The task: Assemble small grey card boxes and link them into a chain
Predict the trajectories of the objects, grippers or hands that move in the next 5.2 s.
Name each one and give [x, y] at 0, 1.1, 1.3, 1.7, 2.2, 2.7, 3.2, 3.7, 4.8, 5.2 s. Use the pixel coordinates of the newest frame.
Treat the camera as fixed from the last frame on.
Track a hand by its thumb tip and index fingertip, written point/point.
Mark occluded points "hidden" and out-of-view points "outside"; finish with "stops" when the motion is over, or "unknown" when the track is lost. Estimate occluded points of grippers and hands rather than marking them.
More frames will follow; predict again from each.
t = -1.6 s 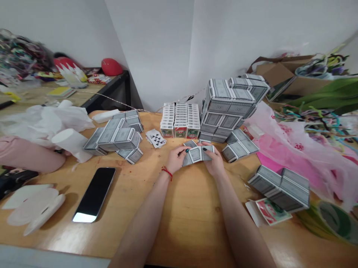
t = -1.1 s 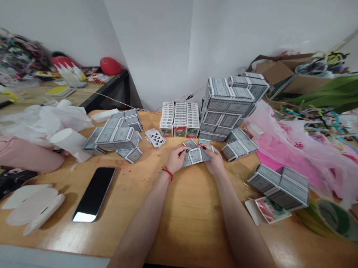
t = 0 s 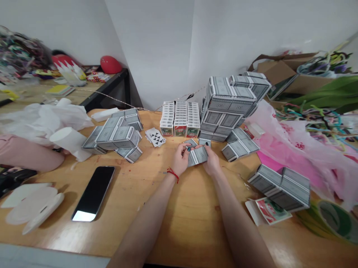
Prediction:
folded grey card strip: [197, 156] [205, 157] [206, 158] [206, 160] [205, 159] [206, 158] [207, 159] [206, 158] [195, 147] [191, 148]
left hand: [189, 150]/[191, 146] [203, 166]/[200, 152] [204, 167]/[200, 154] [205, 169]/[202, 155] [205, 169]/[202, 156] [204, 167]/[202, 153] [205, 169]/[203, 155] [204, 168]/[202, 157] [196, 157]/[191, 146] [164, 147]/[158, 137]
right hand: [206, 144]/[198, 148] [218, 144]/[217, 145] [225, 146]/[219, 147] [217, 147]/[218, 151] [216, 147]/[218, 152] [220, 147]/[217, 149] [223, 148]/[219, 152] [217, 148]/[216, 153] [201, 150]/[200, 146] [197, 151]/[198, 153]

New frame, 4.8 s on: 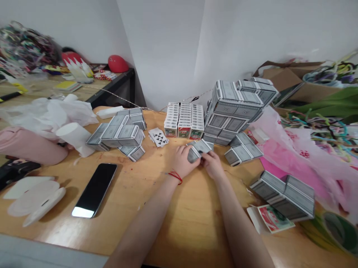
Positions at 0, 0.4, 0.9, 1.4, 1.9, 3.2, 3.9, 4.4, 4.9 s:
folded grey card strip: [199, 150] [194, 150] [195, 150] [196, 152] [193, 155] [168, 140] [173, 141] stops
grey-backed clubs playing card: [160, 138] [160, 138] [162, 140] [177, 139] [195, 148] [195, 150] [196, 150] [193, 153] [192, 154]
left hand: [198, 159]/[195, 148] [167, 147]/[162, 137] [157, 142]/[157, 139] [169, 143]/[167, 136] [190, 153]/[188, 144] [174, 145]/[172, 143] [177, 146]/[174, 144] [179, 146]/[175, 144] [180, 148]/[177, 143]
right hand: [204, 152]/[204, 148] [200, 153]/[201, 155] [200, 153]/[199, 151] [200, 154]/[198, 151] [199, 153]/[197, 156] [198, 154]/[198, 150] [198, 154]/[198, 151] [197, 157]/[194, 155] [197, 161]/[193, 159]

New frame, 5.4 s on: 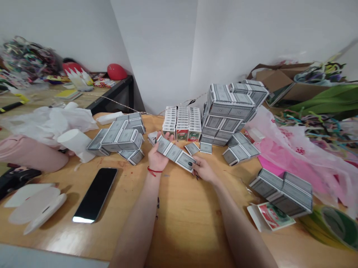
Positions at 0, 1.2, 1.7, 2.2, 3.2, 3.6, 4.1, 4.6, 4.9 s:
folded grey card strip: [169, 150] [168, 153] [170, 154] [171, 154] [168, 155] [172, 154] [175, 155] [178, 158] [182, 152]
grey-backed clubs playing card: [185, 161] [182, 163] [182, 164] [183, 163] [183, 164] [188, 161] [187, 164] [188, 165] [195, 168]
left hand: [160, 142]/[163, 135] [155, 141]/[160, 141] [158, 142]/[163, 142] [161, 142]/[164, 142] [158, 147]/[161, 144] [161, 146]/[164, 143] [167, 145]/[169, 146] [169, 145]/[171, 148] [173, 145]/[174, 142]
right hand: [189, 165]/[191, 166] [185, 168]/[186, 167] [184, 168]/[186, 168] [185, 167]/[187, 167] [185, 165]/[186, 165] [188, 161]/[188, 154] [181, 169]/[183, 161] [183, 169]/[184, 163] [191, 160]/[184, 159]

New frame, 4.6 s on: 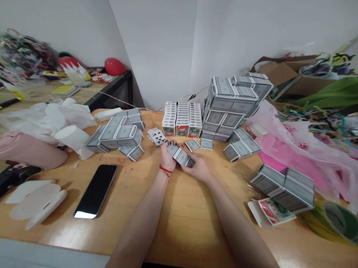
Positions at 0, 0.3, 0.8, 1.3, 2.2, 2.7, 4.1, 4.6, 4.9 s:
folded grey card strip: [178, 154] [182, 148] [179, 150] [173, 152] [170, 148] [170, 149] [175, 150] [175, 144] [170, 149]
grey-backed clubs playing card: [189, 162] [196, 165] [191, 168] [184, 166] [181, 162] [181, 163] [186, 157] [188, 157] [181, 161]
left hand: [169, 142]/[171, 144] [173, 141]/[174, 138] [170, 140]/[170, 137] [162, 138]/[168, 139] [156, 137]/[168, 138] [158, 138]/[168, 138] [164, 138]/[166, 140] [173, 140]/[168, 133] [160, 136]/[168, 132]
right hand: [183, 166]/[184, 159] [191, 156]/[184, 156] [187, 164]/[183, 162] [183, 162]/[181, 163] [181, 164]/[185, 166] [182, 162]/[186, 165] [186, 161]/[185, 153] [188, 155]/[188, 157] [181, 162]/[180, 163]

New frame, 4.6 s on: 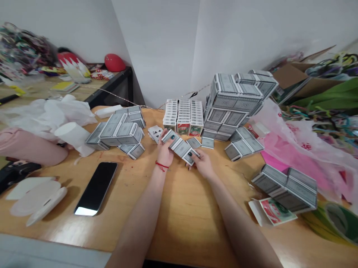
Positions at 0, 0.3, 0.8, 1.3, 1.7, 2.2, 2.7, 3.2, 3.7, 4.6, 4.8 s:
folded grey card strip: [176, 143] [171, 148] [171, 148] [170, 150] [169, 150] [166, 149] [171, 150] [175, 151] [174, 147] [185, 149] [193, 151]
grey-backed clubs playing card: [189, 156] [182, 160] [180, 163] [180, 164] [181, 163] [180, 162] [182, 162] [184, 162] [184, 157] [200, 145] [204, 143]
left hand: [173, 139]/[169, 131] [161, 134]/[169, 131] [153, 135]/[168, 131] [155, 135]/[168, 136] [159, 137]/[164, 139] [157, 137]/[161, 139] [162, 138]/[166, 140] [165, 138]/[170, 141] [162, 135]/[170, 135] [178, 139]/[186, 139] [189, 151]/[190, 143]
right hand: [189, 154]/[188, 155] [182, 161]/[181, 161] [181, 162]/[179, 162] [179, 162]/[180, 163] [180, 162]/[181, 163] [182, 162]/[182, 164] [182, 161]/[183, 164] [183, 161]/[185, 163] [186, 156]/[183, 156] [204, 153]/[202, 142] [205, 151]/[210, 140]

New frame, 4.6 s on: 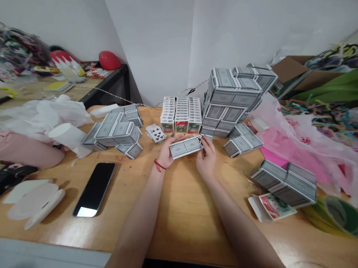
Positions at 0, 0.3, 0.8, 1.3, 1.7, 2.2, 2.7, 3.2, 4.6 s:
folded grey card strip: [183, 147] [191, 149] [190, 159] [189, 161] [189, 164] [196, 164] [194, 167] [192, 162] [187, 155]
grey-backed clubs playing card: [199, 142] [202, 140] [198, 144] [193, 144] [190, 146] [190, 143] [188, 145] [190, 142] [176, 141]
left hand: [176, 137]/[184, 136] [187, 149]/[188, 141] [192, 152]/[191, 146] [190, 148]/[189, 145] [189, 145]/[188, 146] [185, 143]/[185, 154] [183, 141]/[196, 146] [189, 144]/[189, 149] [181, 139]/[186, 137]
right hand: [202, 150]/[200, 139] [203, 148]/[209, 137] [199, 146]/[200, 144] [195, 149]/[195, 144] [190, 151]/[186, 149] [196, 145]/[183, 152] [193, 147]/[182, 156] [192, 147]/[184, 154] [191, 148]/[181, 152]

